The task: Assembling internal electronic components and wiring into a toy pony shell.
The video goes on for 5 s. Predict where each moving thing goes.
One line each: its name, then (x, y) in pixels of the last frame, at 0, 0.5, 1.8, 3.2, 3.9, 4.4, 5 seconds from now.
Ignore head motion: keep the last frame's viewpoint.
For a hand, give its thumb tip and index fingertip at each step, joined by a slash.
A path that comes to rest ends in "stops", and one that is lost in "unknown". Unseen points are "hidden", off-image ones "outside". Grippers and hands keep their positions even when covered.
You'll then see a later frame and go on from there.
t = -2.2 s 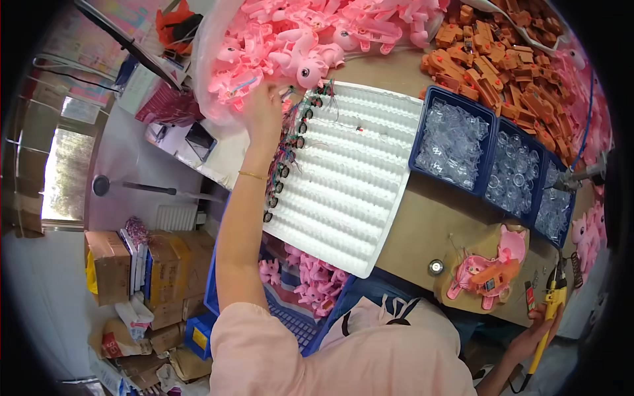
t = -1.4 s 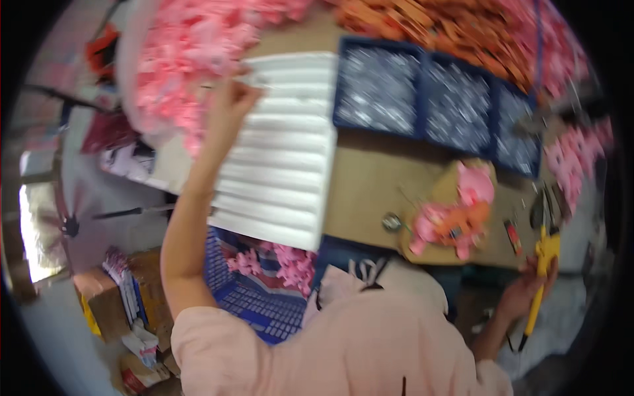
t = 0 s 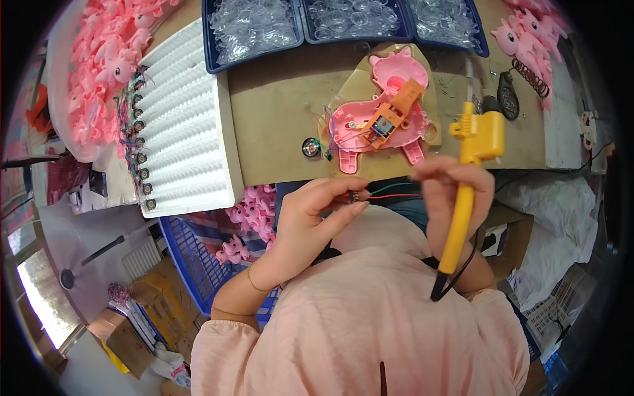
yellow soldering iron: (479, 137) (463, 69) (484, 79) (488, 76) (477, 73) (459, 63) (465, 66)
small black switch with wires: (355, 196) hidden (331, 145) (337, 137) stops
left hand: (358, 209)/(360, 185) (331, 136)/(332, 121) (338, 164)/(331, 143) (334, 136)/(329, 132) (344, 136)/(325, 137) (342, 135)/(326, 135) (339, 132)/(325, 136)
right hand: (419, 185)/(447, 168) (411, 115)/(435, 89) (426, 111)/(455, 91) (443, 107)/(462, 93) (432, 104)/(454, 85) (412, 106)/(437, 76) (419, 101)/(442, 78)

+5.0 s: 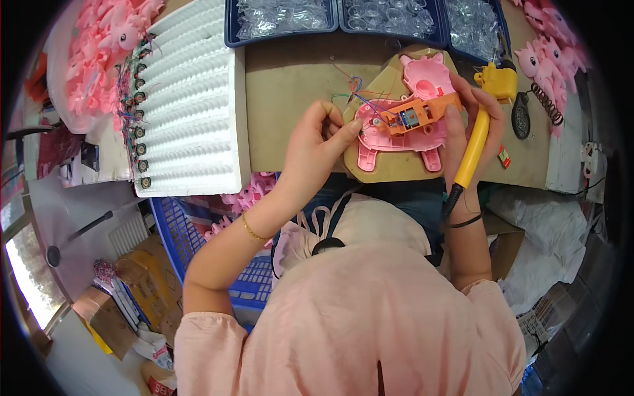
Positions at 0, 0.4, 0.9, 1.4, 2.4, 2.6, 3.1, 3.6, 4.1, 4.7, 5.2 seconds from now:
yellow soldering iron: (496, 83) (497, 82) (495, 83) (497, 85) (496, 87) (496, 87) (497, 87) (497, 88) (500, 90) (499, 87) (511, 98)
LEDs with red and blue wires: (355, 86) (355, 86) (355, 86) (355, 86) (355, 86) (359, 79) (340, 78) (365, 80) (364, 87) (355, 83) (369, 85)
left hand: (358, 124)/(342, 126) (338, 135)/(338, 121) (327, 161)/(360, 134) (330, 155)/(358, 124) (345, 118)/(343, 109) (365, 62)/(361, 55) (352, 120)/(354, 116) (344, 114)/(338, 104) (327, 125)/(319, 117) (348, 120)/(346, 119) (368, 128)/(362, 117)

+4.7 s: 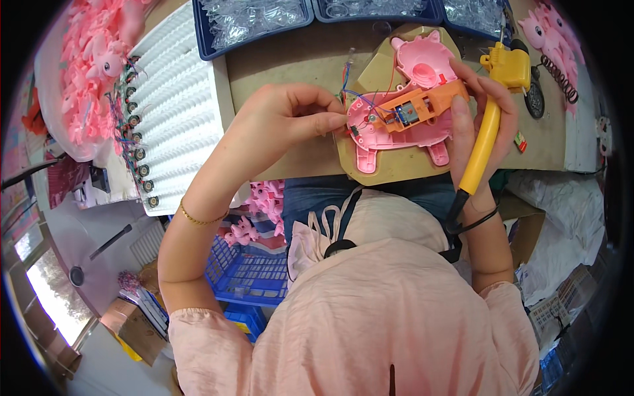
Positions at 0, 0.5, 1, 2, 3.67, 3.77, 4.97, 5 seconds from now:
yellow soldering iron: (507, 67) (522, 79) (580, 197) (423, 207) (458, 228) (446, 226) (594, 143) (592, 141)
LEDs with red and blue wires: (346, 77) (362, 77) (374, 78) (379, 78) (380, 77) (378, 76) (370, 73) (370, 73)
left hand: (341, 121)/(341, 119) (365, 127)/(358, 115) (369, 126)/(362, 114) (369, 121)/(368, 113) (370, 123)/(367, 115) (369, 124)/(366, 115) (320, 157)/(321, 143) (326, 162)/(328, 147)
right hand: (456, 98)/(479, 78) (478, 105)/(498, 84) (578, 246)/(596, 209) (446, 255)/(445, 201) (455, 283)/(495, 250) (449, 281)/(485, 247) (588, 155)/(591, 145) (587, 161)/(587, 151)

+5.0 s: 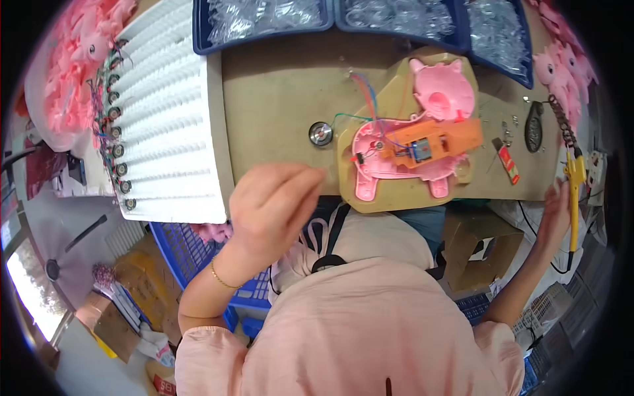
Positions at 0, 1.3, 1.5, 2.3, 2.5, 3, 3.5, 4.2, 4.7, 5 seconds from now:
orange gearbox module: (434, 142) (434, 142) (434, 142) (434, 142) (434, 142) (434, 142) (434, 142) (434, 142) (419, 131) (423, 132)
red utility knife: (507, 161) (381, 175) (371, 167) (374, 163) (371, 164) (370, 163) (368, 164) (407, 189) (504, 162) (504, 162)
left hand: (312, 186)/(317, 173) (324, 195)/(341, 165) (325, 192)/(339, 166) (327, 193)/(341, 168) (327, 192)/(341, 167) (327, 193)/(341, 169) (327, 193)/(339, 169) (326, 191)/(337, 164) (361, 148)/(355, 136) (343, 147)/(338, 145)
right hand: (568, 188)/(569, 178) (418, 208)/(402, 178) (410, 201)/(395, 172) (421, 203)/(401, 166) (418, 201)/(398, 164) (419, 200)/(398, 162) (403, 199)/(394, 176) (439, 211)/(424, 182) (506, 155)/(509, 145) (553, 195)/(561, 186)

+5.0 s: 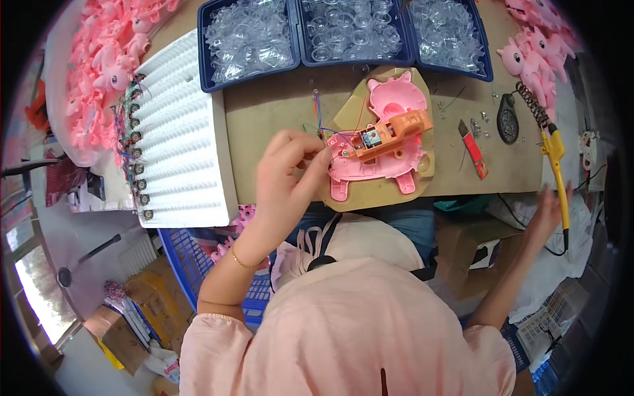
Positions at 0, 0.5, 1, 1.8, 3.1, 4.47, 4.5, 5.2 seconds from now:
yellow soldering iron: (553, 147) (564, 196) (455, 97) (503, 214) (429, 241) (470, 102) (470, 97) (482, 107)
orange gearbox module: (391, 135) (391, 135) (387, 142) (385, 138) (387, 139) (373, 144) stops
left hand: (325, 154)/(322, 153) (347, 171)/(350, 162) (353, 179)/(355, 168) (352, 170)/(349, 163) (352, 169)/(347, 165) (346, 179)/(356, 168) (350, 180)/(361, 170) (354, 188)/(363, 174)
right hand: (549, 187)/(557, 177) (560, 232)/(570, 198) (389, 144)/(419, 115) (506, 254)/(532, 218) (416, 276)/(436, 249) (407, 137)/(441, 116) (408, 132)/(439, 112) (436, 138)/(451, 123)

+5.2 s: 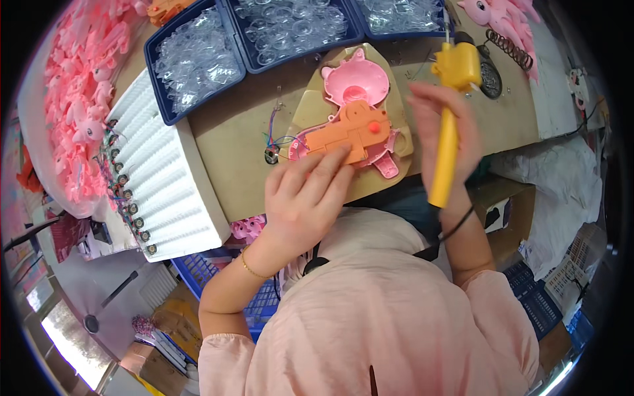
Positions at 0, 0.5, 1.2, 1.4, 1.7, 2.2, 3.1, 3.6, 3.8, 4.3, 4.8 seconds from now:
yellow soldering iron: (457, 66) (510, 185) (444, 229) (437, 232) (437, 232) (434, 232) (438, 229) (523, 176) (571, 136) (543, 89) (543, 89)
orange gearbox module: (347, 133) (356, 125) (355, 124) (353, 124) (354, 125) (354, 125) (351, 127) (342, 136) (335, 140) (362, 136) (367, 172)
LEDs with red and blue wires: (272, 122) (272, 122) (272, 122) (272, 122) (272, 122) (272, 122) (272, 122) (272, 122) (272, 122) (271, 106) (269, 92)
left hand: (336, 183)/(342, 167) (358, 168)/(359, 158) (358, 167)/(353, 163) (357, 167)/(352, 163) (357, 168)/(352, 162) (358, 169)/(354, 164) (355, 171)/(351, 166) (347, 171)/(344, 166) (339, 176)/(336, 170) (291, 111)/(276, 115) (291, 120)/(289, 119)
right hand: (412, 111)/(424, 91) (522, 241)/(530, 185) (433, 270)/(468, 242) (424, 272)/(457, 246) (420, 267)/(450, 239) (418, 269)/(448, 245) (426, 265)/(437, 217) (519, 206)/(537, 180) (573, 157)/(582, 136) (455, 140)/(450, 118) (388, 181)/(385, 141)

